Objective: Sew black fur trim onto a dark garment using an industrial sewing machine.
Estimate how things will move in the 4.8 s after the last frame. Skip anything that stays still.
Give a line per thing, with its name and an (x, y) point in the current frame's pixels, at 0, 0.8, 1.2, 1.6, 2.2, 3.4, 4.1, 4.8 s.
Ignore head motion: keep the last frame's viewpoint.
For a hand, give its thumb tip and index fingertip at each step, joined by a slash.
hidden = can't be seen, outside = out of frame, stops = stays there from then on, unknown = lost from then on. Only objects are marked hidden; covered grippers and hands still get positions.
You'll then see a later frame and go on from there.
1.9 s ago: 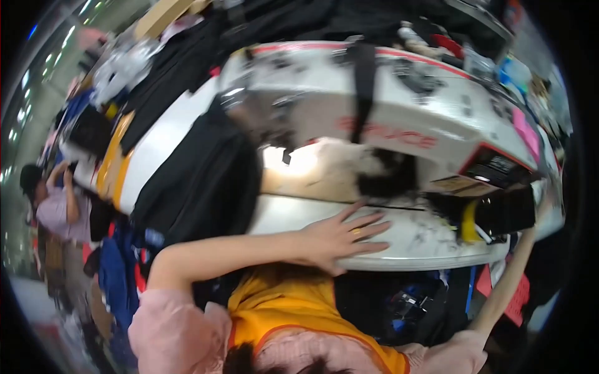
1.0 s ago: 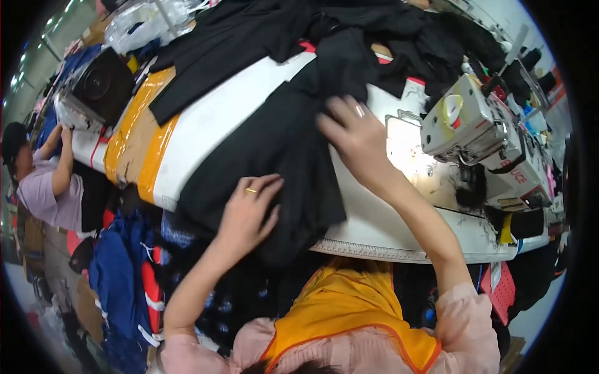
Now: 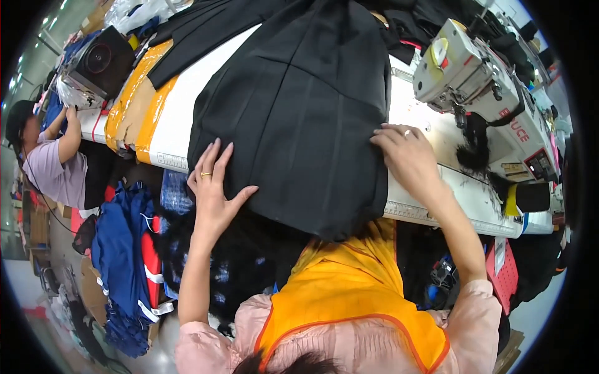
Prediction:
black zippered dress: (299, 112) (298, 106) (298, 111) (286, 124) (300, 91) (336, 70) (347, 67) (347, 63)
left hand: (250, 188)/(230, 148) (235, 218)/(268, 201) (259, 212)/(265, 199) (225, 222)/(238, 214) (217, 220)/(228, 198) (383, 88)/(389, 73) (284, 80)/(302, 65) (281, 99)/(275, 81)
right hand: (385, 160)/(372, 144) (265, 230)/(272, 207) (262, 214)/(261, 204) (292, 99)/(293, 93) (244, 167)/(236, 152) (406, 166)/(402, 143) (291, 203)/(265, 183) (346, 107)/(343, 90)

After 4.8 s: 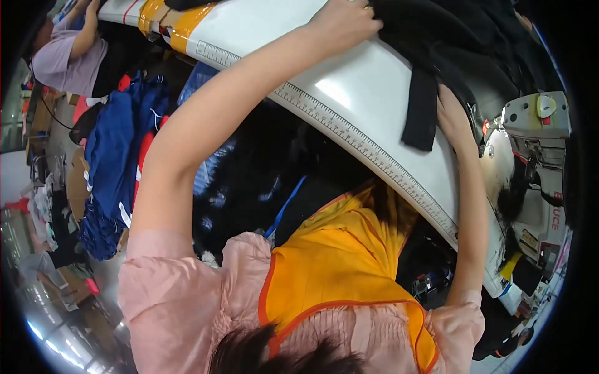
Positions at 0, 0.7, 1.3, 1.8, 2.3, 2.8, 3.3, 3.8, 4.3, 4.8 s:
black zippered dress: (449, 47) (445, 69) (449, 79) (449, 79) (449, 79) (449, 79) (470, 62) (458, 62) (432, 37) (437, 39)
black fur trim strip: hidden hidden (232, 183) (366, 240) (404, 195) (466, 245) (460, 250) (468, 233) (470, 228) (460, 218)
left hand: (371, 40)/(369, 19) (351, 64)/(374, 59) (231, 166)/(236, 163) (274, 227)/(287, 211) (287, 110)/(315, 84) (476, 193)/(484, 183) (461, 159)/(473, 154) (462, 153)/(469, 149) (457, 148)/(466, 144) (456, 137)/(459, 131)
right hand: (430, 86)/(431, 68) (431, 162)/(418, 136) (367, 241)/(355, 232) (452, 223)/(429, 215) (483, 225)/(494, 211) (474, 203)/(472, 187) (469, 202)/(474, 194) (471, 168)/(478, 160) (470, 169)/(471, 151) (461, 151)/(465, 147)

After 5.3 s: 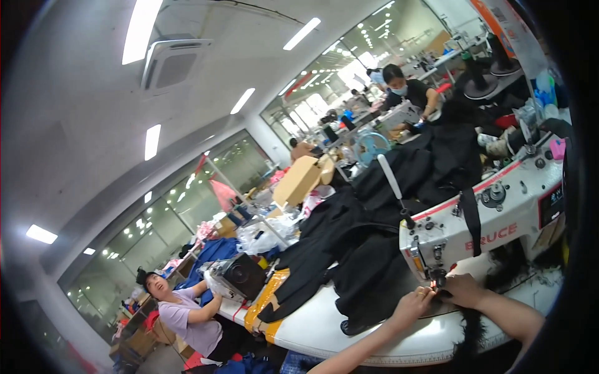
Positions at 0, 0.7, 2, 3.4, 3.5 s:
black zippered dress: (370, 276) (384, 272) (384, 267) (353, 253) (356, 253)
black fur trim strip: (471, 332) (445, 311) (471, 336) (437, 341) (436, 343)
left hand: (426, 301)/(432, 290) (440, 300)/(441, 297) (428, 294)/(423, 291) (417, 294)/(416, 285) (418, 294)/(418, 285)

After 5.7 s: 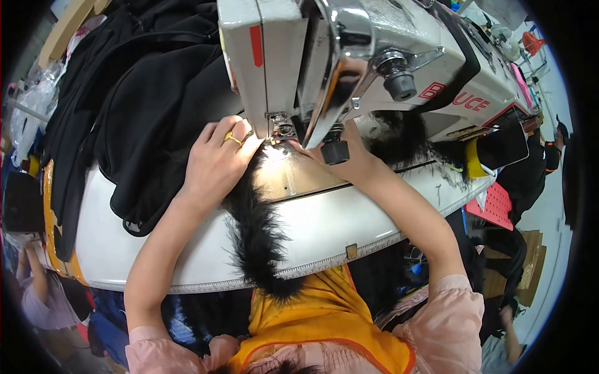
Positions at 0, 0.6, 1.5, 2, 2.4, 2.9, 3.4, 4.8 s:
black fur trim strip: (255, 229) (250, 243) (247, 239) (238, 231) (242, 228) (240, 224) (239, 242) (242, 229)
left hand: (241, 150)/(249, 139) (241, 173)/(257, 153) (251, 172)/(256, 157) (246, 158)/(256, 146) (258, 149)/(265, 139) (263, 143)/(259, 136) (255, 170)/(270, 146) (260, 142)/(260, 136)
right hand: (310, 147)/(314, 149) (306, 160)/(286, 146) (312, 154)/(285, 143) (330, 138)/(328, 132) (333, 136)/(335, 131) (330, 133)/(330, 129) (324, 164)/(301, 151) (334, 128)/(316, 120)

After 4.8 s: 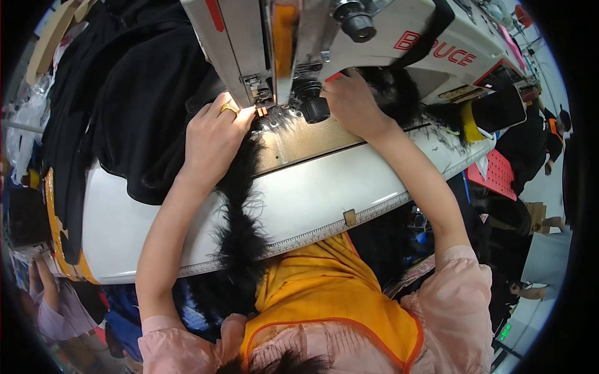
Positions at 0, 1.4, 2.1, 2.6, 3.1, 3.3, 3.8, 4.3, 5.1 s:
black zippered dress: (154, 103) (173, 88) (145, 95) (146, 107) (143, 100) (140, 111) (172, 123) (176, 122) (147, 106)
black fur trim strip: (239, 206) (242, 190) (244, 205) (238, 232) (244, 239) (234, 227) (249, 245) (260, 248) (242, 208)
left hand: (248, 118)/(247, 111) (121, 61)/(111, 51) (262, 109)/(254, 106) (271, 170)/(262, 173) (277, 171)/(278, 164) (266, 146)/(266, 126) (266, 172)/(282, 162) (288, 166)/(294, 159) (251, 121)/(245, 118)
right hand: (322, 97)/(303, 91) (334, 132)/(318, 121) (338, 123)/(323, 114) (273, 116)/(251, 131) (251, 100)/(237, 108) (289, 114)/(284, 116) (313, 194)/(309, 189) (442, 135)/(437, 122) (410, 131)/(409, 109)

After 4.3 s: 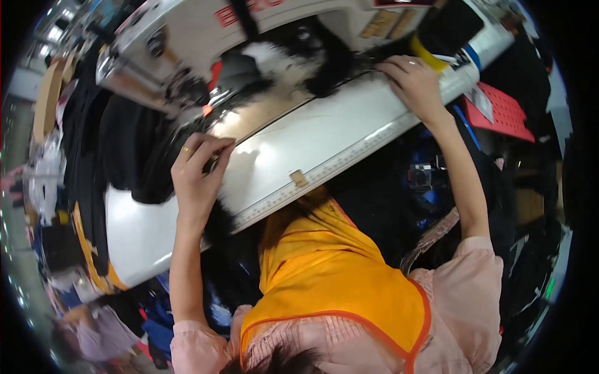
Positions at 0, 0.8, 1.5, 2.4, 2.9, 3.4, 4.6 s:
black fur trim strip: (218, 220) (211, 193) (216, 196) (217, 195) (219, 194) (215, 196) (210, 188)
left hand: (228, 149)/(227, 141) (199, 124)/(195, 124) (202, 119)/(191, 123) (205, 118)/(195, 120) (206, 118)/(197, 120) (198, 125)/(191, 121) (203, 128)/(203, 120)
right hand: (391, 75)/(378, 64) (347, 82)/(337, 63) (237, 104)/(238, 96) (236, 103)/(238, 96) (227, 109)/(249, 105) (236, 99)/(246, 89) (251, 95)/(255, 96)

